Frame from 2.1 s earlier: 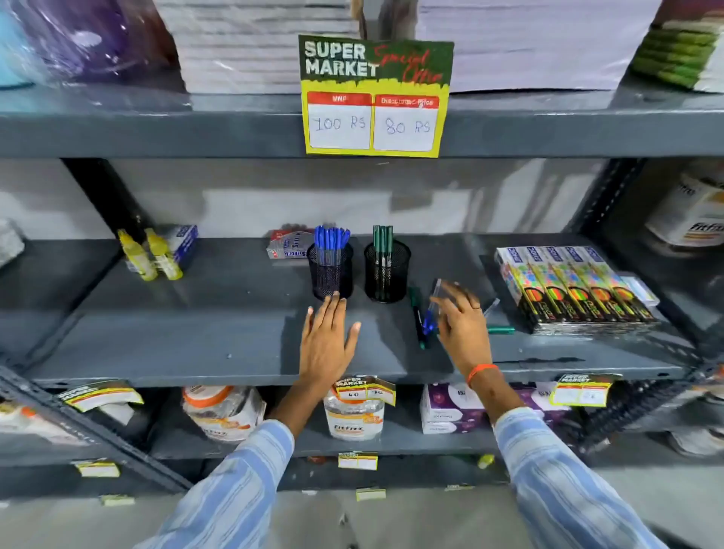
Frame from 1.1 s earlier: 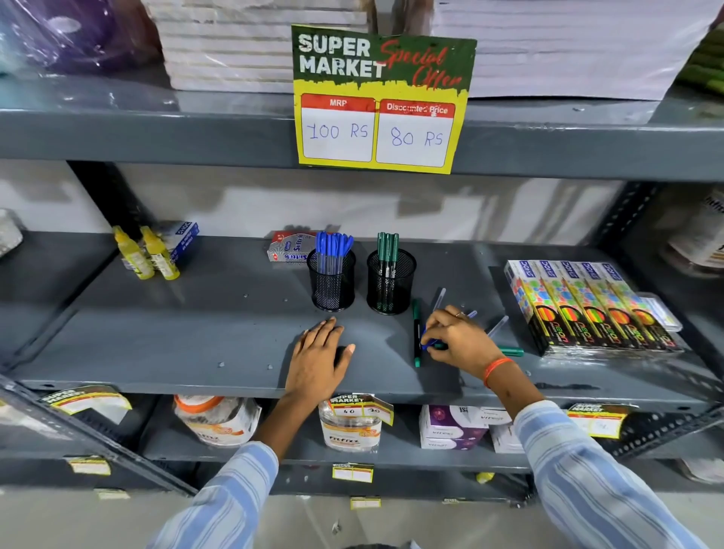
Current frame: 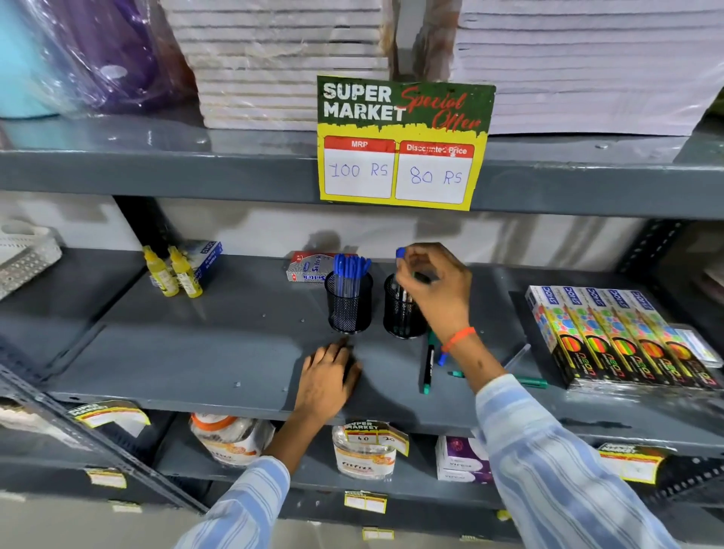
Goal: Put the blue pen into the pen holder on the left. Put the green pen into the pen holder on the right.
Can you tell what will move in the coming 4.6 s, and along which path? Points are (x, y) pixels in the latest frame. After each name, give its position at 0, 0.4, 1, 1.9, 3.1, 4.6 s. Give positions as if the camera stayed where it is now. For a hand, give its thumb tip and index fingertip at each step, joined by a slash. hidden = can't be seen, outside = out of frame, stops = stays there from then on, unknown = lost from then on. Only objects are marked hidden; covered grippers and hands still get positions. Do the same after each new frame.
blue pen: (403, 258) (363, 282) (364, 288) (364, 288) hidden hidden
blue pen: (445, 351) (445, 351) (445, 351) (444, 357) (355, 282) hidden
blue pen: (511, 361) (511, 361) (511, 361) (511, 361) (511, 361) (450, 322)
left hand: (357, 362)/(348, 353) (357, 360)/(349, 350) (357, 360)/(350, 350) (356, 358)/(348, 349) (338, 355)/(329, 354) (339, 355)/(329, 351)
right hand: (401, 264)/(403, 257) (368, 271)/(372, 264) (451, 337)/(445, 335) (444, 356)/(445, 358) (362, 280)/(365, 257) (437, 325)/(434, 311)

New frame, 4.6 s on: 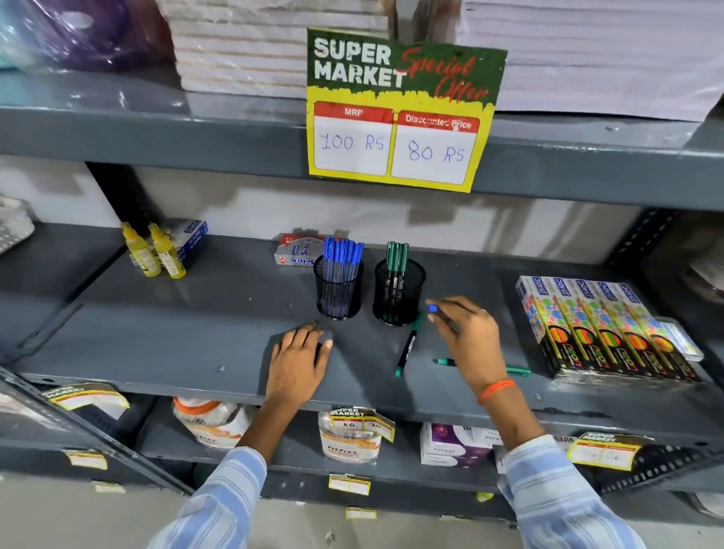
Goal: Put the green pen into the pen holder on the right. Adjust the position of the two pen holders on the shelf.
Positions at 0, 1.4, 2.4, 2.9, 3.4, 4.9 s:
green pen: (408, 345) (409, 348) (421, 241) (405, 273) (408, 272) hidden
green pen: (483, 367) (483, 367) (483, 367) (483, 367) (487, 363) (407, 270)
right hand: (428, 313)/(425, 299) (414, 344)/(412, 344) (417, 239)/(422, 249) (408, 262)/(417, 273) (482, 352)/(496, 369) (403, 273)/(412, 284)

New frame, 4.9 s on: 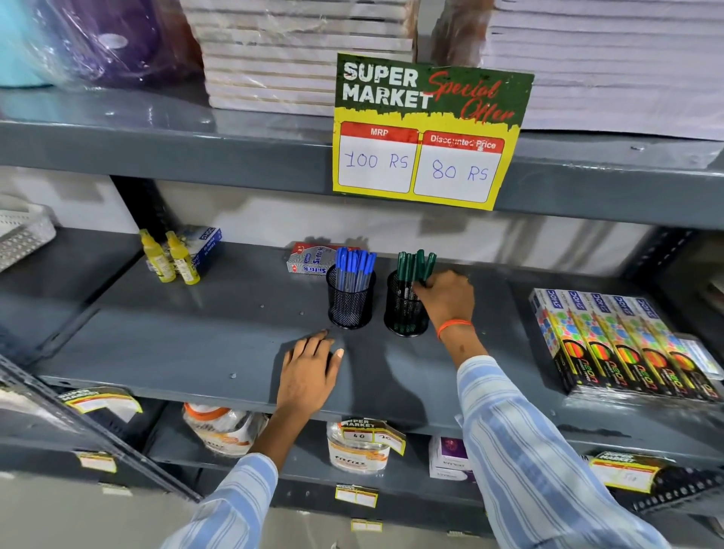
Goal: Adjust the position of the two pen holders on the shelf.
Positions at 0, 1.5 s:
green pen: (423, 283) (444, 331)
black mesh holder with blue pens: (351, 298) (347, 343)
black mesh holder with green pens: (408, 303) (428, 349)
left hand: (339, 350)/(331, 343) (371, 368)/(333, 330)
right hand: (415, 283)/(424, 294) (404, 374)/(446, 347)

